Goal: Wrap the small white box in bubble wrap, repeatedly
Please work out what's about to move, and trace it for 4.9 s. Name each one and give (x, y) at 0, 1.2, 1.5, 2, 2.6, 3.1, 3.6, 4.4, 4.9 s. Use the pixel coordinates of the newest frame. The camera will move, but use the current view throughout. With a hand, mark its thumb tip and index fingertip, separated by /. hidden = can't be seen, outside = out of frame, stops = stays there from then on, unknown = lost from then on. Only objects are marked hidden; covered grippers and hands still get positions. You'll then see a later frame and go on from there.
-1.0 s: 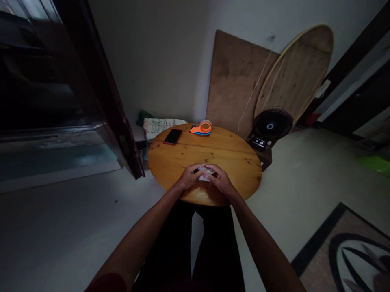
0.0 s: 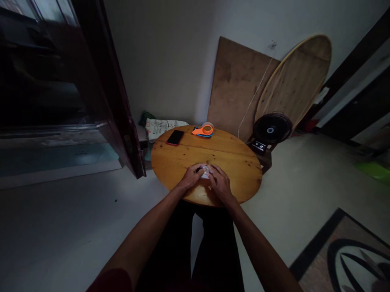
bubble wrap sheet: (205, 172) (207, 169) (207, 169) (207, 169) (208, 168) (210, 162) stops
small white box: (205, 170) (207, 167) (207, 167) (207, 167) (208, 167) (211, 161) stops
left hand: (206, 170)/(209, 166) (203, 173)/(208, 168) (203, 173)/(208, 167) (202, 173)/(208, 168) (201, 172)/(205, 166) (198, 171)/(202, 168) (171, 203)/(172, 196) unknown
right hand: (210, 174)/(207, 167) (211, 173)/(207, 169) (210, 173)/(207, 169) (210, 174)/(208, 169) (211, 171)/(208, 169) (215, 165)/(215, 158) (212, 271)/(206, 267) (206, 268)/(201, 271) (205, 263)/(201, 266)

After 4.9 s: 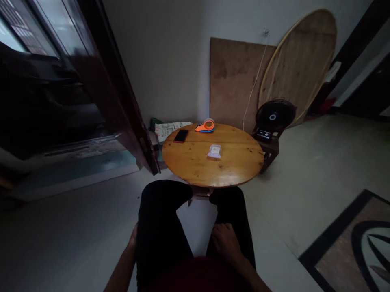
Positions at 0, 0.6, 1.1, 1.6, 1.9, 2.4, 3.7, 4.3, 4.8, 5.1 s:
right hand: (216, 235)/(213, 238) (206, 251)/(205, 254) (215, 256)/(212, 258) (217, 254)/(213, 257) (217, 256)/(214, 258) (216, 246)/(211, 246) (215, 144)/(214, 146) (216, 150)/(215, 153) (220, 141)/(219, 141) (216, 146)/(215, 144)

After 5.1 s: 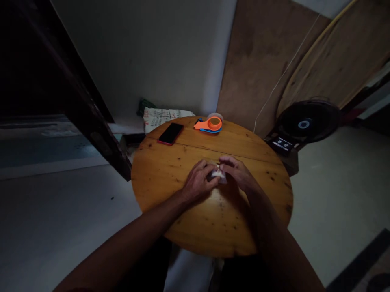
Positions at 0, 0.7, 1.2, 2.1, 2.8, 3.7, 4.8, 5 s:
left hand: (217, 177)/(220, 170) (217, 178)/(219, 170) (217, 178)/(219, 171) (217, 178)/(214, 160) (217, 177)/(213, 153) (216, 177)/(214, 153) (200, 162)/(198, 150) (200, 162)/(199, 155)
right hand: (221, 166)/(220, 159) (221, 173)/(216, 157) (223, 172)/(217, 158) (222, 169)/(218, 159) (218, 169)/(216, 161) (218, 169)/(216, 163) (237, 151)/(235, 161) (238, 151)/(235, 161)

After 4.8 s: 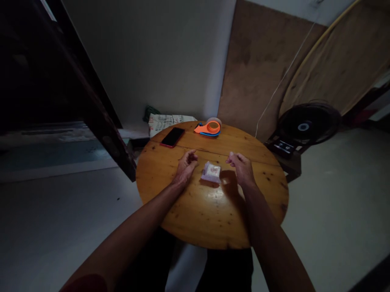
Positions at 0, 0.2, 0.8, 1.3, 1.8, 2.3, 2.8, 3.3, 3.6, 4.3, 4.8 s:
left hand: (197, 163)/(196, 152) (197, 163)/(197, 156) (198, 163)/(199, 159) (207, 170)/(206, 156) (210, 172)/(208, 155) (210, 173)/(209, 156) stops
right hand: (231, 152)/(230, 161) (231, 152)/(230, 161) (221, 165)/(222, 165) (215, 173)/(215, 170) (217, 169)/(217, 167) (217, 165)/(216, 167) (217, 165)/(216, 167) (216, 166)/(215, 169) (215, 170)/(215, 169) (216, 171)/(215, 170) (217, 167)/(215, 169)

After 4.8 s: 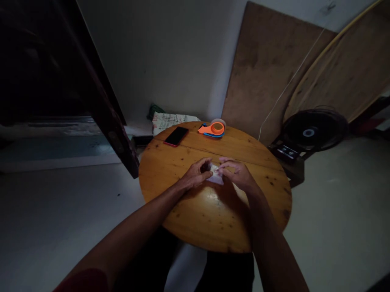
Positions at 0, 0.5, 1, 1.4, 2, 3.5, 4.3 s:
left hand: (213, 174)/(213, 160) (213, 173)/(213, 160) (213, 174)/(216, 167) (213, 174)/(218, 164) (212, 174)/(216, 162) (215, 173)/(213, 155) (214, 173)/(214, 157)
right hand: (220, 168)/(218, 170) (219, 166)/(215, 170) (222, 161)/(217, 161) (219, 167)/(217, 161) (223, 161)/(219, 161) (217, 167)/(214, 170) (219, 168)/(217, 162)

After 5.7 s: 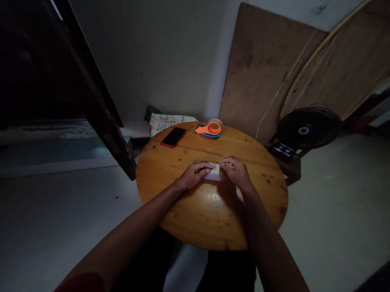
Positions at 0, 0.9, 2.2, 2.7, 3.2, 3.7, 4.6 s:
left hand: (210, 171)/(214, 169) (209, 168)/(212, 165) (209, 172)/(209, 160) (212, 174)/(215, 163) (213, 174)/(206, 153) (214, 174)/(208, 154) (212, 173)/(210, 158)
right hand: (222, 163)/(219, 163) (225, 161)/(224, 159) (218, 161)/(213, 161) (216, 167)/(214, 159) (222, 159)/(218, 159) (232, 154)/(229, 157) unknown

